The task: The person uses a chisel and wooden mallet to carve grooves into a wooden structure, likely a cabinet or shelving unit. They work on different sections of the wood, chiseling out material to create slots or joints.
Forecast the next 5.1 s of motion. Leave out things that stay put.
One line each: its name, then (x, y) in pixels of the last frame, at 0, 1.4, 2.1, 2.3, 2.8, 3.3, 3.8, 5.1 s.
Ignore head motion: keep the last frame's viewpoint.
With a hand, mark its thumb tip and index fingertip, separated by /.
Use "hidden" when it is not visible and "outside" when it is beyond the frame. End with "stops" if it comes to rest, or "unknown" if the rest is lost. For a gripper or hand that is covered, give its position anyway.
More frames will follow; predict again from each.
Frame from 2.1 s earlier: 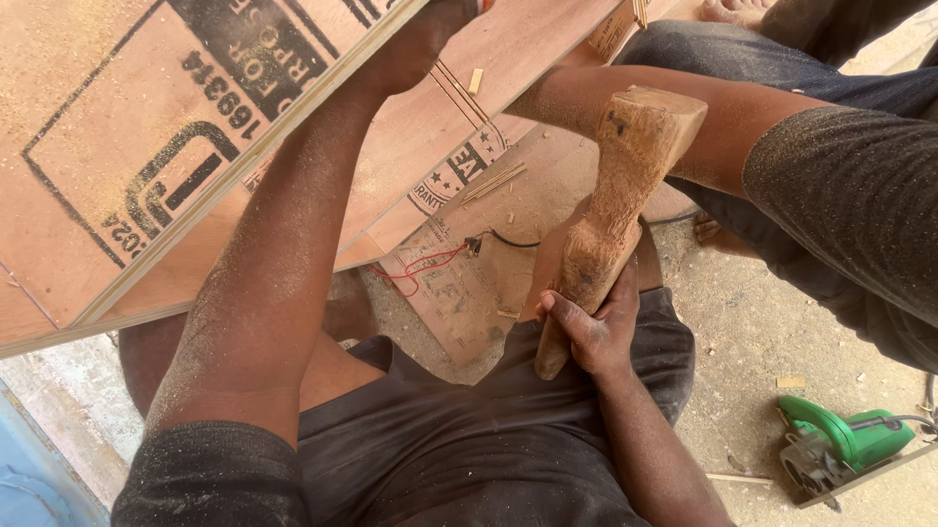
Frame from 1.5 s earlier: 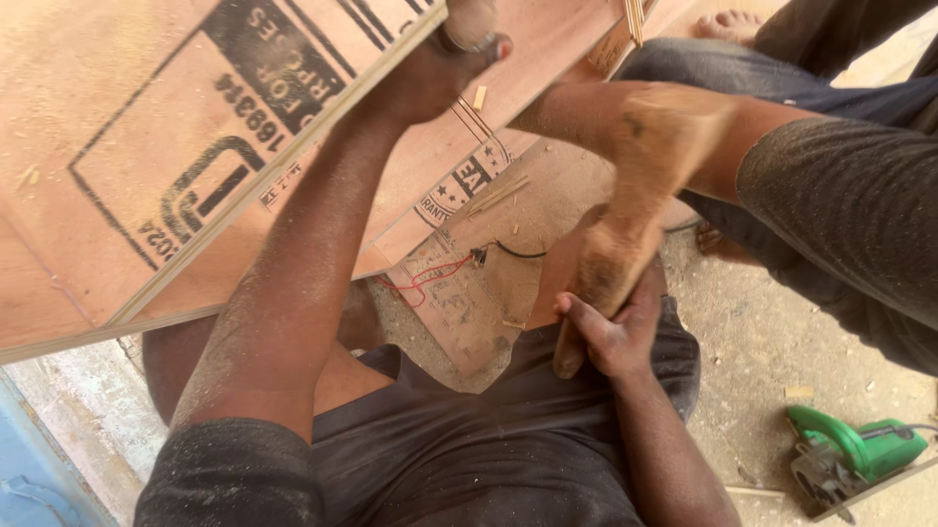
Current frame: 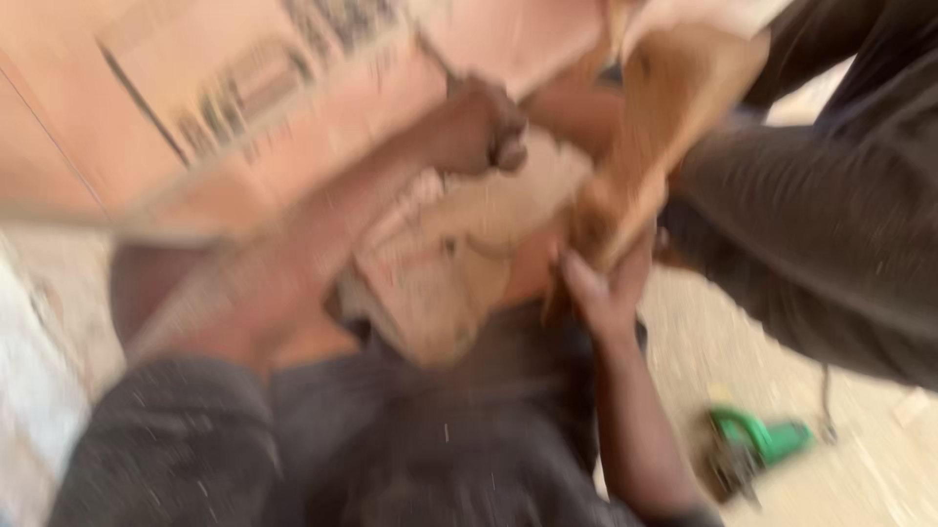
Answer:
wooden mallet: (639, 168) (708, 185) (536, 142) (602, 157) (624, 178) (571, 150) (604, 166) (598, 205)
wooden-handled chisel: (484, 124) (484, 29) (478, 28) (480, 89) (475, 14) (476, 37) (476, 97) (516, 102)
left hand: (509, 99)/(505, 81) (514, 87)/(502, 35) (514, 86)/(509, 22) (509, 120)/(497, 113) (526, 59)/outside (504, 74)/(492, 29) (505, 142)/(505, 115) (557, 135)/(547, 110)
right hand: (564, 252)/(611, 203) (564, 245)/(618, 211) (515, 222)/(558, 163) (545, 241)/(593, 185) (552, 251)/(603, 210) (538, 239)/(580, 197) (534, 246)/(590, 197) (542, 271)/(580, 235)

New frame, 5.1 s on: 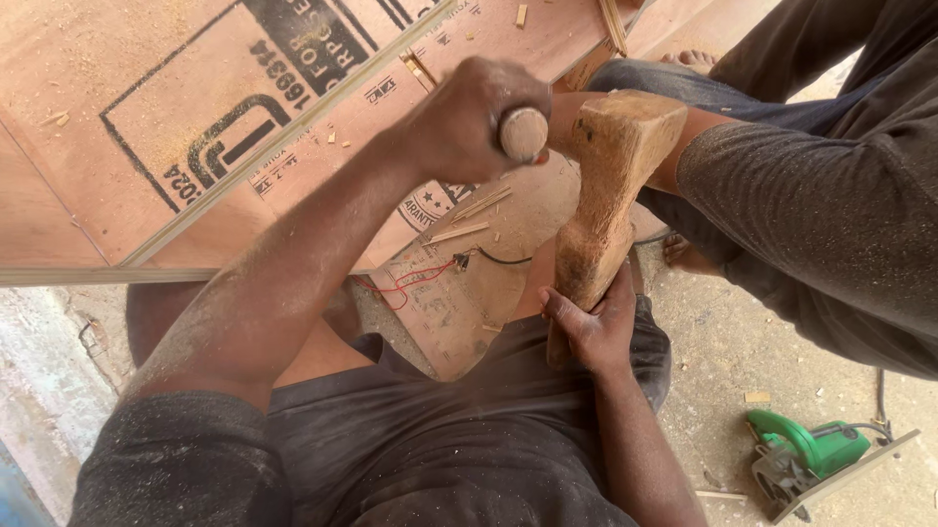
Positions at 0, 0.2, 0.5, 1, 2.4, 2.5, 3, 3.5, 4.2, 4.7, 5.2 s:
wooden mallet: (601, 220) (598, 221) (580, 224) (578, 217) (529, 134) (564, 149) (747, 219) (607, 187) (567, 199) (584, 198) (548, 153)
wooden-handled chisel: (506, 124) (470, 49) (466, 46) (459, 42) (465, 32) (484, 68) (492, 25) (466, 55) (474, 64) (469, 36) (467, 69)
left hand: (550, 154)/(538, 129) (511, 72)/(490, 51) (492, 53)/(483, 53) (497, 62)/(480, 67) (511, 65)/(512, 30) (510, 61)/(505, 12) (519, 69)/(494, 34) (508, 82)/(476, 69) (515, 98)/(488, 74) (506, 74)/(479, 45) (506, 102)/(483, 66)
right hand: (547, 290)/(585, 251) (546, 293)/(583, 252) (536, 294)/(574, 251) (534, 289)/(572, 244) (528, 234)/(560, 185) (535, 240)/(580, 191) (602, 247)/(616, 233) (542, 274)/(605, 223) (525, 265)/(558, 230) (537, 268)/(571, 227) (548, 239)/(585, 189)

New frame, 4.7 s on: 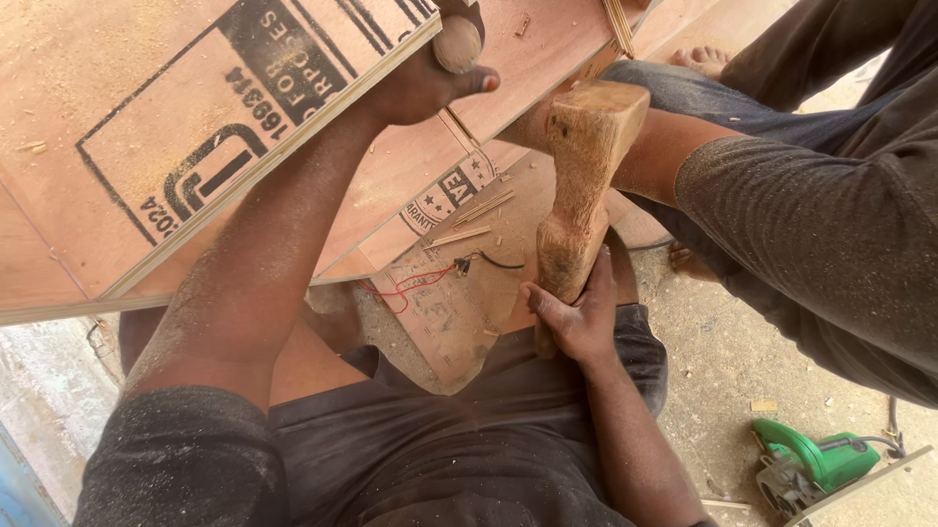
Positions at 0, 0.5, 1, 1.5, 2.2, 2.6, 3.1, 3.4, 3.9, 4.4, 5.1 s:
wooden mallet: (577, 212) (541, 165) (557, 170) (797, 222) (592, 216) (596, 223) (577, 237) (570, 241) (595, 247) (562, 248) (543, 256)
wooden-handled chisel: (456, 45) (455, 80) (450, 75) (448, 73) (474, 114) (484, 65) (448, 22) (457, 28) (531, 189) (514, 306) (506, 274)
left hand: (495, 85)/(467, 55) (495, 114)/(472, 76) (490, 99)/(470, 62) (490, 110)/(472, 57) (515, 148)/(499, 131) (524, 103)/(507, 43) (485, 67)/(457, 0) (496, 75)/(473, 18) (591, 233)/(566, 200) (561, 340)/(535, 312) (558, 307)/(529, 296)
right hand: (529, 285)/(565, 241) (542, 253)/(579, 203) (547, 277)/(601, 223) (554, 270)/(568, 241) (536, 296)/(589, 248) (547, 304)/(582, 268) (534, 309)/(570, 273) (532, 315)/(565, 277) (539, 336)/(543, 275) (534, 321)/(516, 282) (526, 312)/(506, 279)

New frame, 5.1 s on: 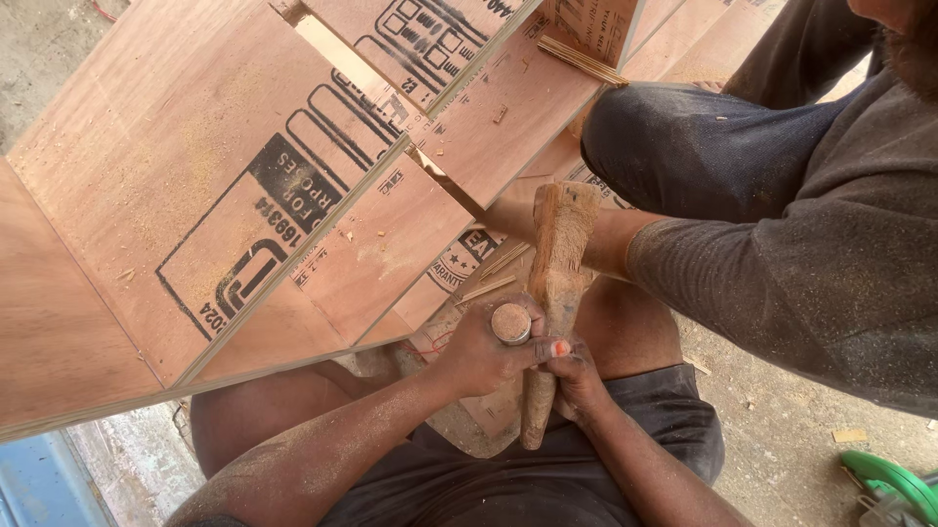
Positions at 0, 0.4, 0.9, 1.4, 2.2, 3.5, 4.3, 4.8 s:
wooden mallet: (555, 300) (562, 298) (589, 302) (581, 303) (596, 316) (592, 338) (606, 327) (547, 332)
wooden-handled chisel: (510, 324) (507, 319) (535, 249) (500, 213) (495, 207) (499, 229) (491, 217) (484, 221)
left hand: (562, 350)/(536, 342) (560, 341)/(536, 319) (587, 300)/(582, 286) (537, 241)/(539, 227) (533, 230)/(529, 216) (530, 261)/(528, 251) (521, 255)/(524, 245) (523, 249)/(524, 238)
right hand: (545, 357)/(526, 325) (544, 352)/(528, 323) (553, 353)/(556, 323) (544, 356)/(548, 332) (534, 367)/(555, 342) (521, 373)/(530, 358) (531, 362)/(548, 342) (503, 372)/(525, 353)

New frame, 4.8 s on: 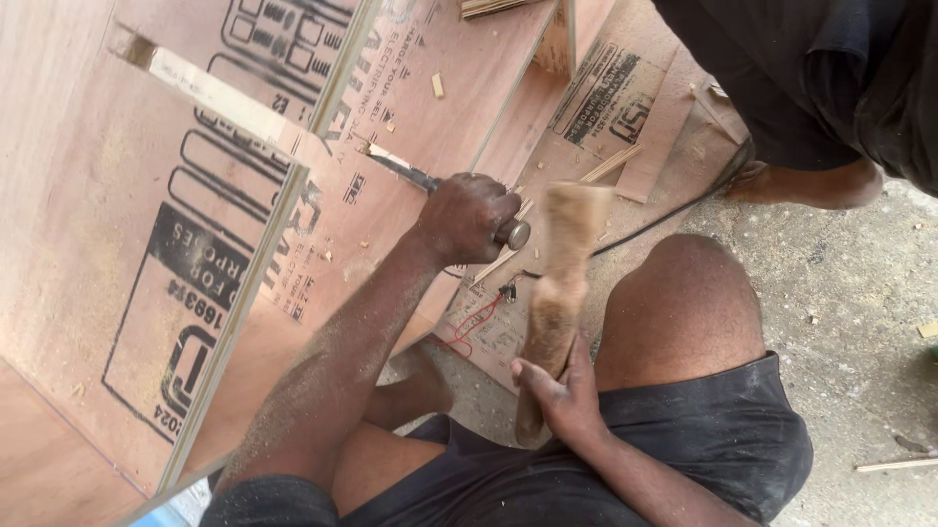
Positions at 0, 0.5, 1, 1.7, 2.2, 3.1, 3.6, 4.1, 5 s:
wooden mallet: (557, 305) (626, 257) (640, 265) (649, 296) (628, 291) (639, 155) (599, 318) outside hidden
wooden-handled chisel: (457, 201) (532, 232) (570, 263) (594, 270) (589, 251) (577, 113) (555, 282) outside hidden
left hand: (509, 221)/(506, 210) (598, 254)/(580, 239) (482, 160)/(464, 129) (373, 135)/(342, 95) (449, 164)/(444, 152) (250, 264)/(192, 164) (294, 306)/(214, 184) unknown
right hand: (518, 359)/(538, 331) (558, 341)/(578, 289) (572, 348)/(572, 298) (592, 367)/(588, 312) (588, 340)/(578, 299) (573, 226)/(574, 186) (565, 343)/(555, 336) outside unknown

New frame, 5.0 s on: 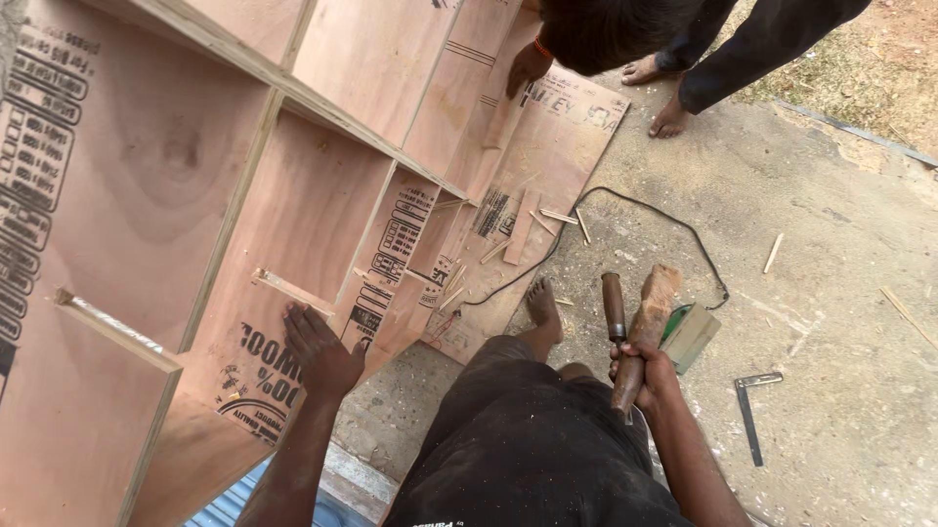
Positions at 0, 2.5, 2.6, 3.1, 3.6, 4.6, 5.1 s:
wooden mallet: (645, 337) hidden (505, 124) (622, 154) (604, 134) (583, 164) (586, 170)
wooden-handled chisel: (616, 315) hidden (490, 164) (576, 167) (572, 94) hidden hidden
left hand: (364, 350)/(305, 314) (434, 226)/(423, 223) (462, 209)/(451, 208) (585, 146)/(582, 148) (586, 98)/(577, 84) unknown
right hand: (629, 356)/(620, 351) (505, 148)/(479, 114) (531, 158)/(504, 120) (645, 202)/(637, 162) (621, 162)/(620, 134) (583, 194)/(586, 171) (586, 199)/(590, 177)

